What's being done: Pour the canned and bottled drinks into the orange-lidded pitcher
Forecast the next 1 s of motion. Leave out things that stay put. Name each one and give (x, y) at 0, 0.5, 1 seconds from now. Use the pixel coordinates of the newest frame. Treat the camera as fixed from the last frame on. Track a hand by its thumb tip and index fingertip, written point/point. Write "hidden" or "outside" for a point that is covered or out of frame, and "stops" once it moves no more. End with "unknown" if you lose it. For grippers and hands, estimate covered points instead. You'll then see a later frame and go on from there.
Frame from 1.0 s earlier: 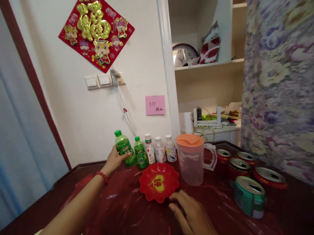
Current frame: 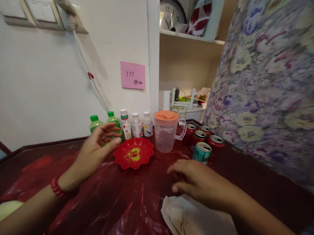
yellow cloth: (9, 210) (9, 210) outside
left hand: (119, 138)/(115, 125) (117, 192)/(125, 168) outside

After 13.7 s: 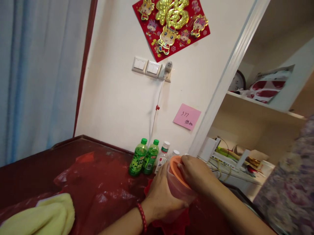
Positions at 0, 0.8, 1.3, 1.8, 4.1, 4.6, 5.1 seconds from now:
clear plastic pitcher: (177, 194) (176, 196) (176, 196) (177, 195) (173, 187) stops
orange pitcher lid: (182, 172) (183, 172) (182, 170) (182, 171) outside outside outside
left hand: (188, 202)/(178, 160) (185, 208)/(179, 161) (189, 212)/(174, 159) (187, 206)/(175, 162) (182, 171)/(157, 142) unknown
right hand: (180, 163)/(181, 167) (180, 165)/(182, 170) (180, 163)/(182, 169) (181, 166)/(182, 172) outside outside outside

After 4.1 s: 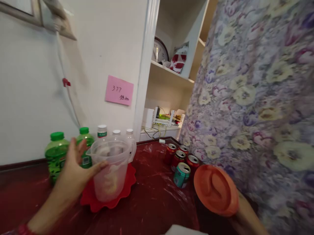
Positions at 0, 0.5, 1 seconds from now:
orange pitcher lid: (216, 189) (210, 199) (211, 203)
right hand: (217, 182)/(210, 177) (212, 199)/(207, 191) (224, 190)/(219, 190)

